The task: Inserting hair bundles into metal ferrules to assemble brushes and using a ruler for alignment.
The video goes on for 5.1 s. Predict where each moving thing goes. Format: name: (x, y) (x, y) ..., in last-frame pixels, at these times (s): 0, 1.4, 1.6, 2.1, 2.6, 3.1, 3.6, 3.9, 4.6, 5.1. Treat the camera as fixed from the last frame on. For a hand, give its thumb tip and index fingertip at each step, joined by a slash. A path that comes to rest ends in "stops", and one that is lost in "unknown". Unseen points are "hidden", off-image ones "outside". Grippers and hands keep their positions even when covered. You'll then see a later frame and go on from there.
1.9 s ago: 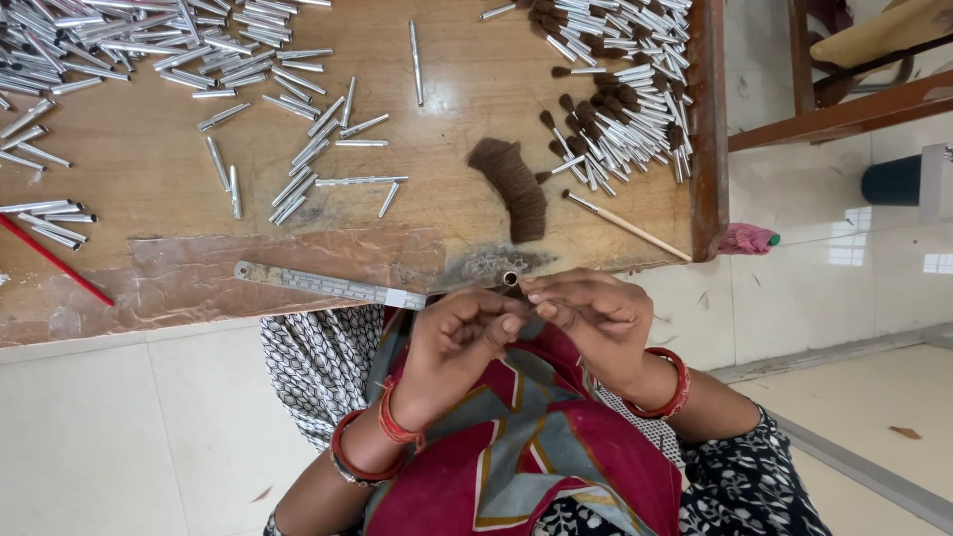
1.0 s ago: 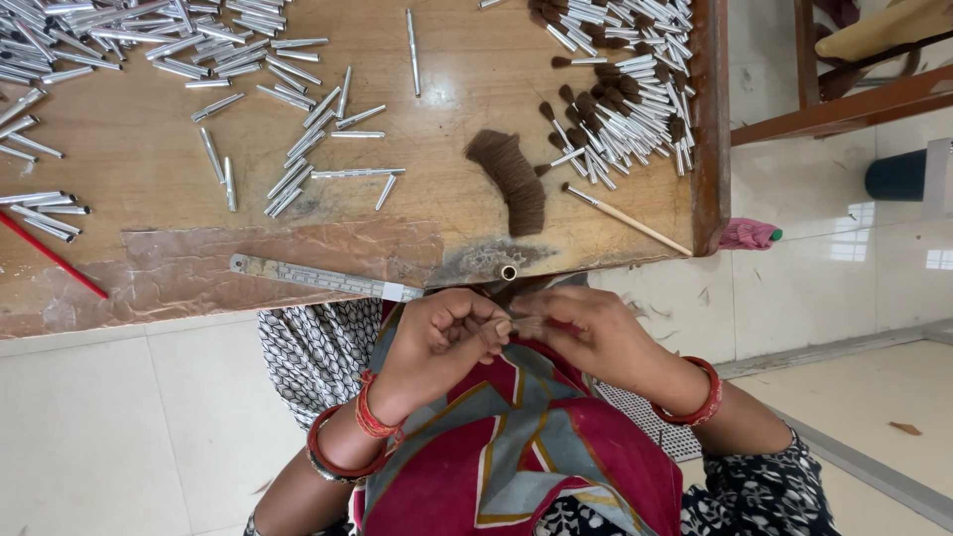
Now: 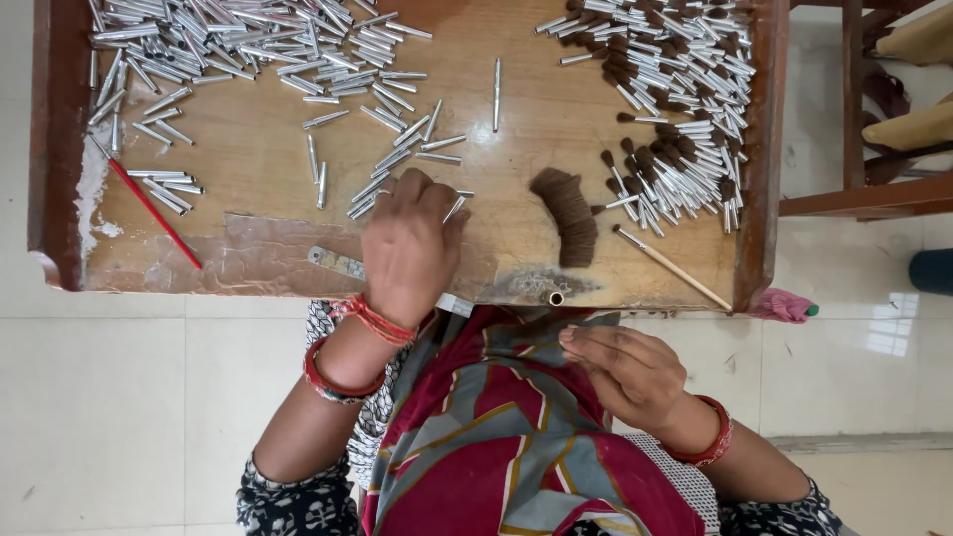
silver metal ferrule: (453, 210) (545, 332) (546, 327) (549, 330) (551, 330) (551, 325) (548, 323) (521, 282) (536, 289) (533, 290)
wooden-handled brush: (672, 268) (672, 268) (672, 268) (672, 268) (672, 268) (672, 268) (672, 268) (674, 258) (613, 322) (680, 267)
left hand: (460, 211)/(453, 197) (533, 321)/(531, 315) (533, 317)/(528, 310) (533, 321)/(530, 313) (537, 327)/(533, 314) (534, 324)/(531, 315) (544, 328)/(547, 312) (520, 284)/(523, 277) (534, 293)/(531, 280) (542, 299)/(543, 283)
right hand: (585, 350)/(574, 332) (570, 337)/(569, 321) (571, 336)/(567, 314) (566, 351)/(561, 312) (574, 352)/(573, 319) (560, 355)/(580, 316) (571, 336)/(573, 320) (662, 267)/(666, 239) (606, 326)/(597, 308) (674, 275)/(669, 252)

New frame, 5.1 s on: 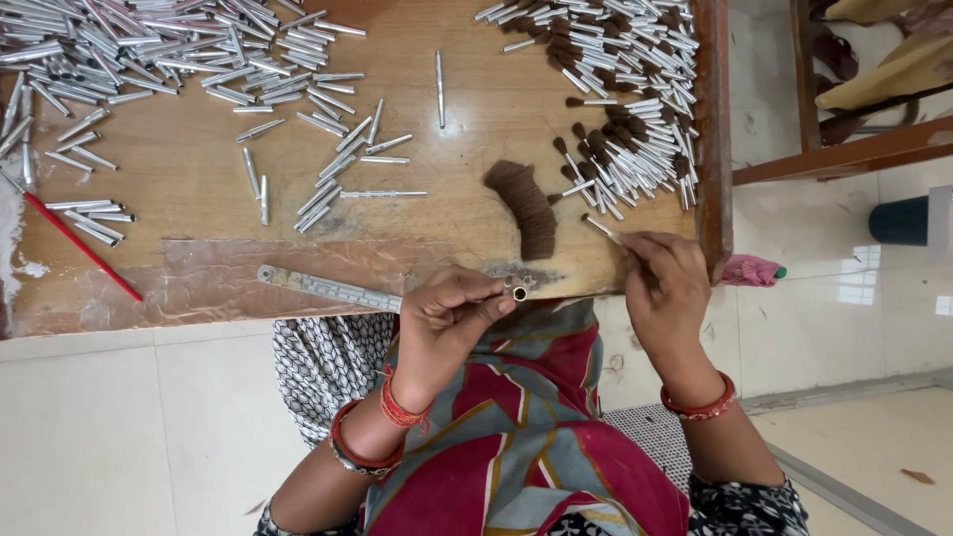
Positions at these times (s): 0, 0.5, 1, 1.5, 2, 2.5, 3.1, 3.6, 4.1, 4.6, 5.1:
silver metal ferrule: (494, 293) (519, 305) (526, 303) (508, 310) (453, 329) (436, 324) (445, 341) (481, 337) (549, 273) (620, 206) (620, 206)
small tuft of brown hair: hidden hidden hidden hidden (436, 326) (420, 319) (434, 338) (485, 295) (538, 250) (595, 202) (595, 202)
left hand: (504, 303)/(502, 286) (523, 320)/(518, 307) (522, 320)/(521, 308) (509, 326)/(496, 301) (410, 342)/(399, 332) (379, 328)/(373, 305) (442, 351)/(429, 334) (490, 360)/(485, 348) (521, 308)/(514, 267) (524, 235)/(526, 185) (539, 267)/(549, 154)
right hand: (633, 262)/(626, 241) (529, 314)/(532, 297) (535, 303)/(540, 297) (518, 322)/(523, 299) (471, 342)/(457, 322) (454, 337)/(438, 319) (461, 352)/(457, 340) (494, 340)/(492, 334) (596, 267)/(584, 254) (582, 295)/(549, 272) (551, 294)/(547, 276)

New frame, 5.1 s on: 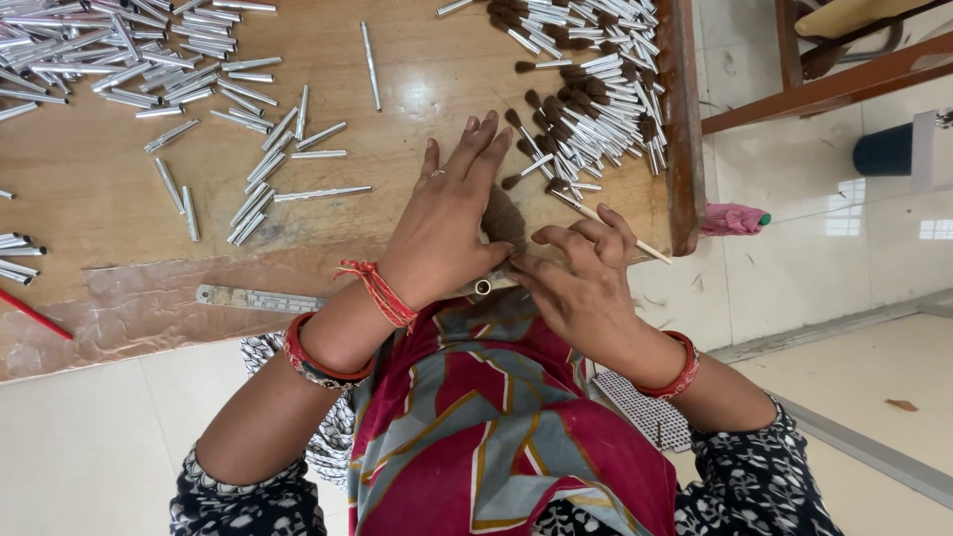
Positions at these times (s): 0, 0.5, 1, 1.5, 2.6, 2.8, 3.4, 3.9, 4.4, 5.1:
small tuft of brown hair: (511, 264) (512, 276) (508, 269) (497, 315) (502, 284) (501, 281) (490, 287) (493, 276) stops
left hand: (507, 254)/(505, 130) (504, 249)/(505, 138) (450, 257)/(418, 188) (484, 340)/(482, 303) (482, 293)/(478, 271) (486, 294)/(489, 265) (480, 299)/(469, 242) (473, 303)/(451, 235) (489, 305)/(475, 275) (484, 293)/(476, 274)
right hand: (523, 280)/(516, 262) (529, 285)/(520, 275) (533, 289)/(513, 266) (526, 326)/(513, 307) (518, 292)/(511, 277) (515, 289)/(508, 272) (505, 317)/(494, 278) (501, 291)/(490, 264) stops

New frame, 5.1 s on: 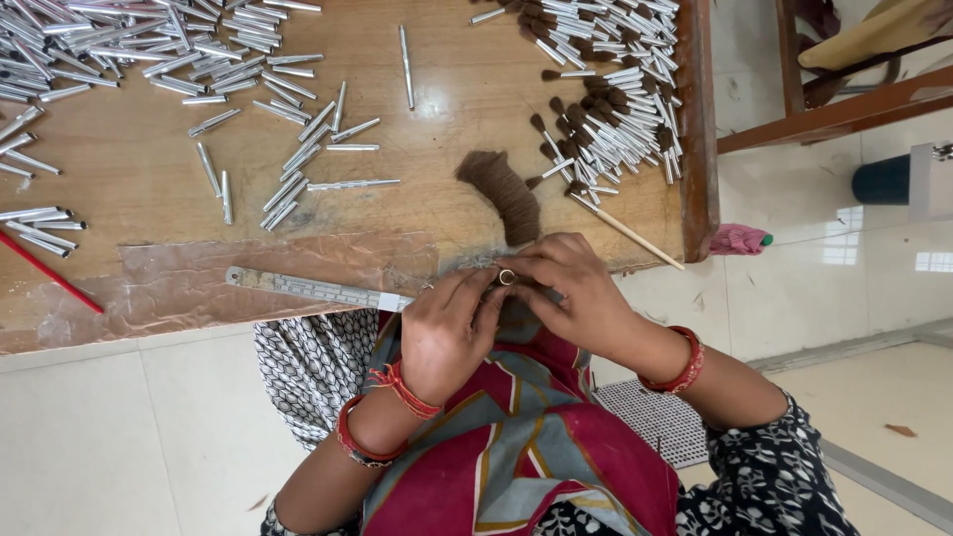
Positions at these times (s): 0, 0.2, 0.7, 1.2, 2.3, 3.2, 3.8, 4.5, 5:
silver metal ferrule: (281, 216) (281, 216) (281, 216) (281, 216) (281, 216) (303, 220) (511, 337) (498, 318) (501, 324)
small tuft of brown hair: (506, 275) (508, 275) (507, 278) (514, 324) (512, 333) (521, 326) (522, 341) (510, 320) (513, 329)
left hand: (498, 291)/(491, 272) (494, 291)/(492, 271) (500, 295)/(493, 277) (503, 331)/(518, 327) (512, 336)/(511, 338) (300, 223)/(282, 224) (491, 325)/(488, 318) (478, 313)/(470, 307) (481, 320)/(476, 312)
right hand: (520, 293)/(504, 259) (513, 300)/(503, 258) (514, 279)/(509, 265) (538, 332)/(531, 320) (531, 349)/(518, 323) (539, 326)/(525, 314) (533, 344)/(528, 330) (519, 333)/(508, 310) (512, 348)/(503, 311)

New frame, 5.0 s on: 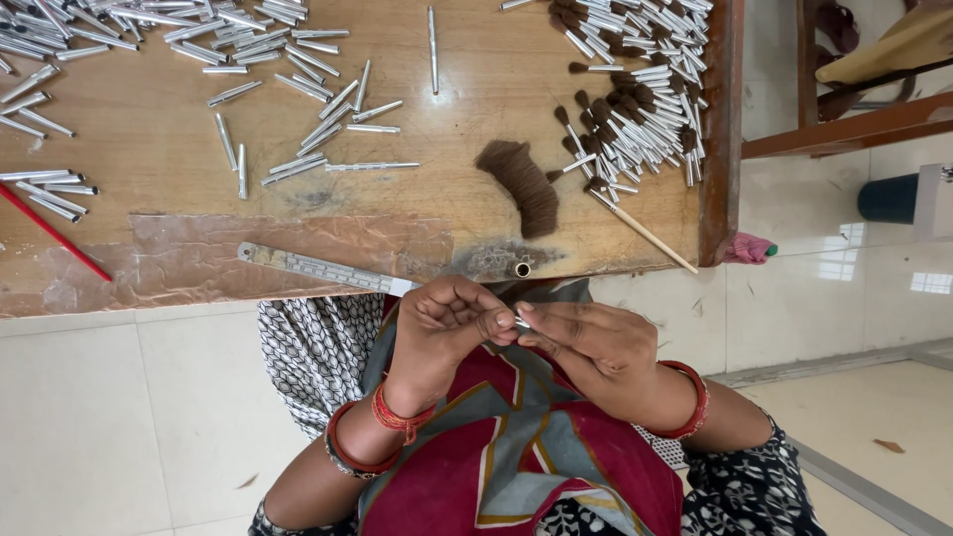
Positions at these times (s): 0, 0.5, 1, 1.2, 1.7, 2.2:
silver metal ferrule: (518, 320) (520, 322) (520, 317) (520, 314) (515, 311) (476, 273)
wooden-handled brush: (642, 231) (642, 231) (642, 231) (642, 231) (642, 231) (650, 257)
left hand: (499, 315)/(494, 306) (502, 321)/(493, 305) (501, 317)/(494, 306) (499, 317)/(490, 306) (511, 324)/(513, 300) (475, 277)/(478, 254)
right hand: (530, 345)/(526, 306) (547, 339)/(535, 313) (538, 341)/(545, 308) (529, 346)/(538, 306) (533, 325)/(540, 308) (627, 254)/(631, 239)

